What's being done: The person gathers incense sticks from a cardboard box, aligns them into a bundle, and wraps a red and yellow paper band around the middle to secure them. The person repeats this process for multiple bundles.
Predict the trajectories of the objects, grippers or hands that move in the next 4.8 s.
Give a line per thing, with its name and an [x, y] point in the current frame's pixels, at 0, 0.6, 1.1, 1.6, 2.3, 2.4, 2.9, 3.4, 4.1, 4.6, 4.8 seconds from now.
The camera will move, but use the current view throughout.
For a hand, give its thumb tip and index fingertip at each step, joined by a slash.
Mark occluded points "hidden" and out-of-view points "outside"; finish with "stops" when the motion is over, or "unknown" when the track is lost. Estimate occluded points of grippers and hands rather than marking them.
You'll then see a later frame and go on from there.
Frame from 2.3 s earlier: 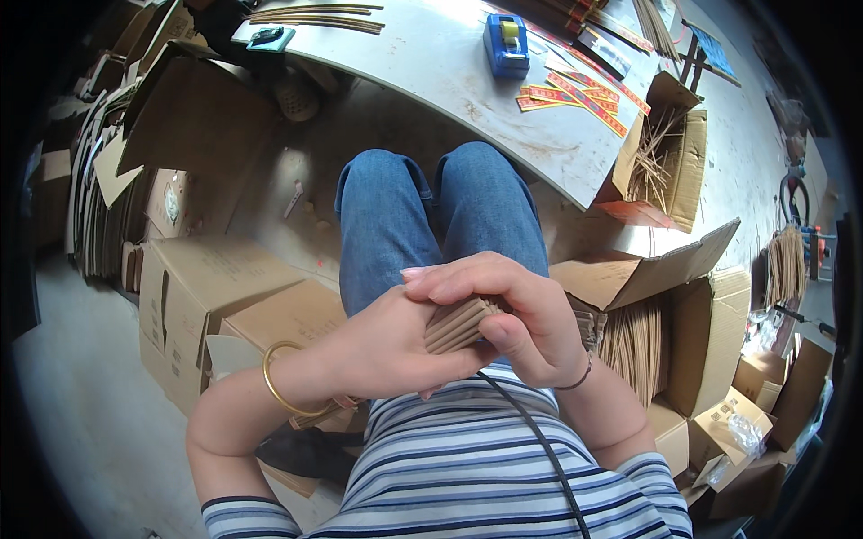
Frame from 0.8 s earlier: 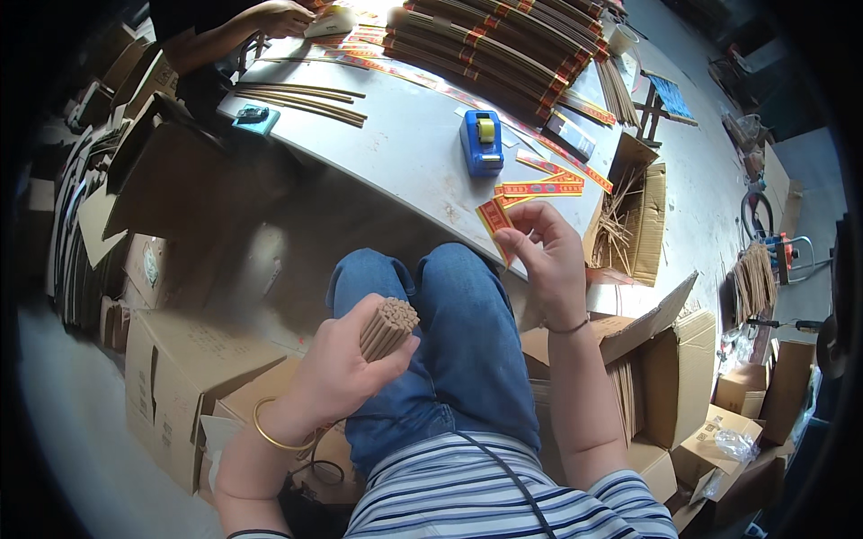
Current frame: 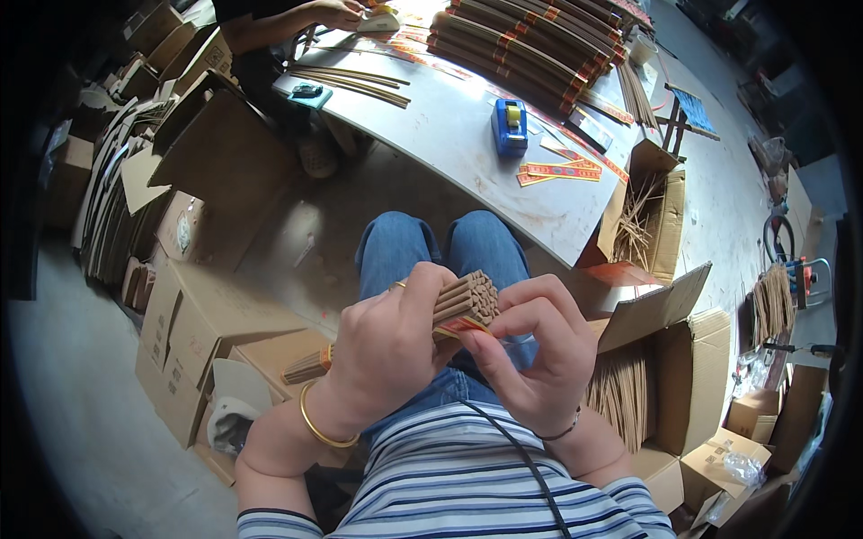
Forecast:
bundle of brown incense sticks: [418, 318] [433, 327] [451, 338] [448, 351] [453, 372] [454, 375] [453, 388] [453, 405] [460, 426] [464, 431] [465, 435]
red and yellow paper band: [461, 326] [467, 334] [469, 344] [467, 344] [471, 360] [470, 362] [468, 371] [473, 379] [486, 394] [497, 397] [497, 405]
left hand: [477, 325]/[449, 284] [465, 334]/[450, 304] [433, 317]/[457, 329] [433, 333]/[449, 350] [435, 340]/[451, 378] [437, 341]/[453, 379] [437, 359]/[462, 379] [430, 367]/[464, 404] [447, 387]/[480, 430] [452, 392]/[489, 430] [450, 398]/[484, 441]
right hand: [464, 338]/[488, 326] [462, 349]/[491, 346] [460, 374]/[498, 354] [464, 377]/[496, 361] [465, 410]/[499, 380] [463, 418]/[502, 384] [459, 433]/[503, 395] [472, 434]/[494, 399] [484, 447]/[493, 404] [488, 446]/[496, 405] [491, 447]/[496, 408]

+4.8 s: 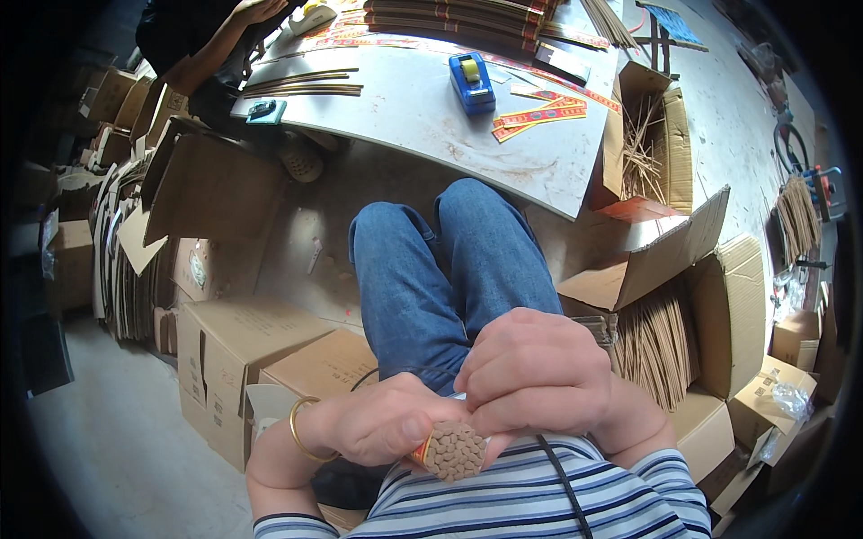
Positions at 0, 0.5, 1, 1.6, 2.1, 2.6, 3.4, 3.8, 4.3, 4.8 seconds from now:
bundle of brown incense sticks: [449, 449] [458, 460] [494, 397] [159, 404] [416, 326] [397, 342] [383, 348] [386, 351] [394, 360] [382, 362]
red and yellow paper band: [422, 454] [470, 411] [495, 378] [472, 349] [457, 328] [487, 362] [493, 345] [493, 332] [527, 366] [522, 321]
left hand: [418, 419]/[485, 442] [451, 428]/[492, 464] [482, 398]/[517, 371] unknown
right hand: [474, 462]/[478, 418] [486, 481]/[452, 331] [547, 461]/[513, 345] [436, 403]/[422, 369] [477, 348]/[481, 275] [484, 355]/[473, 317] [506, 346]/[486, 336] [499, 360]/[491, 331] [512, 360]/[502, 340] [512, 334]/[510, 324]

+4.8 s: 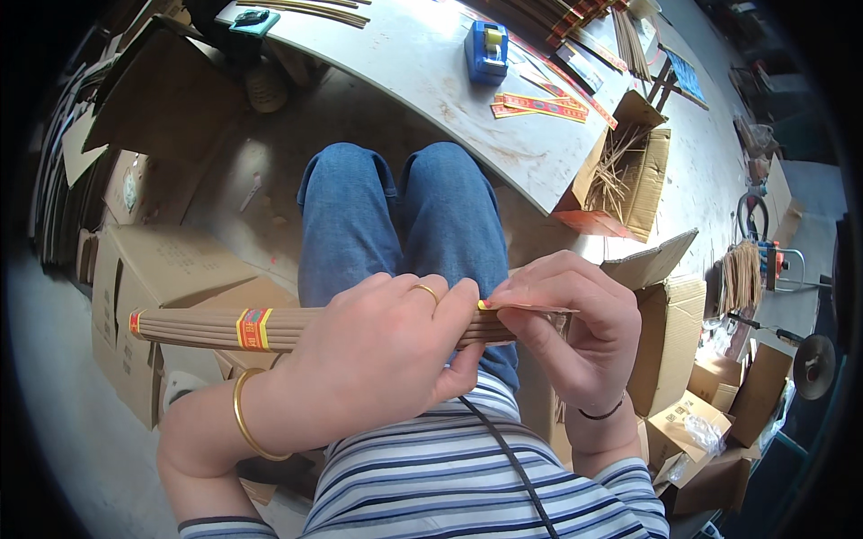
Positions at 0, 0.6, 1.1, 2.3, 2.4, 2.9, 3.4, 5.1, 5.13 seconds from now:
bundle of brown incense sticks: [337, 329] [357, 317] [389, 332] [404, 341] [405, 340] [411, 341] [423, 348] [471, 342] [469, 343]
red and yellow paper band: [512, 307] [519, 355] [532, 367] [546, 366] [549, 367] [550, 363] [554, 369] [461, 350] [459, 351]
left hand: [458, 347]/[467, 291] [475, 343]/[488, 283] [483, 362]/[511, 302] [501, 365]/[535, 298] [499, 366]/[538, 299] [504, 364]/[542, 290] [527, 364]/[546, 295] [467, 321]/[503, 240] [461, 320]/[502, 245]
right hand: [504, 321]/[505, 309] [507, 353]/[506, 331] [514, 366]/[519, 351] [532, 374]/[528, 364] [537, 378]/[531, 366] [539, 371]/[535, 361] [542, 372]/[542, 366] [496, 358]/[522, 343] [494, 359]/[521, 345]

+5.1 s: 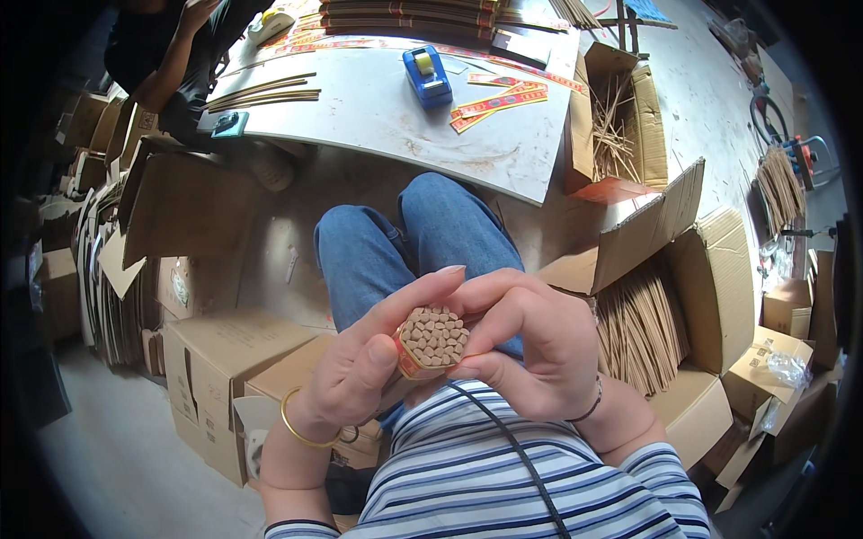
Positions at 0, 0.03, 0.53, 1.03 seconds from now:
bundle of brown incense sticks: [418, 356] [418, 357] [407, 357] [398, 361]
left hand: [384, 342]/[444, 259] [381, 342]/[445, 264] [372, 335]/[449, 283] [380, 316]/[454, 275]
right hand: [452, 365]/[472, 347] [451, 366]/[472, 349] [436, 369]/[459, 353] [432, 356]/[448, 283]

